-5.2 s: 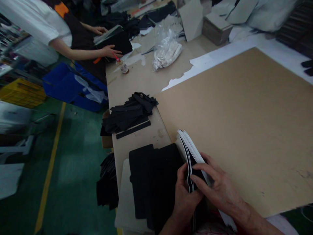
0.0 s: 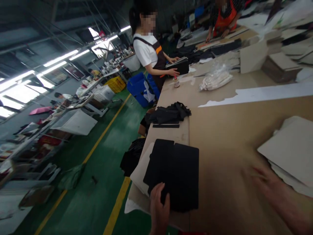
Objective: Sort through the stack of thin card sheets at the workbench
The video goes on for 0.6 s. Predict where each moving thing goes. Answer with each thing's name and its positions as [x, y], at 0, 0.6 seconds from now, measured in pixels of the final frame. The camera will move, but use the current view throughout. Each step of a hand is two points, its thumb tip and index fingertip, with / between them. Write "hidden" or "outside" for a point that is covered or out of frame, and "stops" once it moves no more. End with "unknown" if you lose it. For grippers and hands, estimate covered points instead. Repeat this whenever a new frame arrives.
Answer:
stack of black-faced notched card sheets: [170, 174] [164, 176]
left hand: [165, 193]/[164, 185] [164, 187]/[162, 177]
right hand: [254, 172]/[249, 169] [187, 173]/[196, 163]

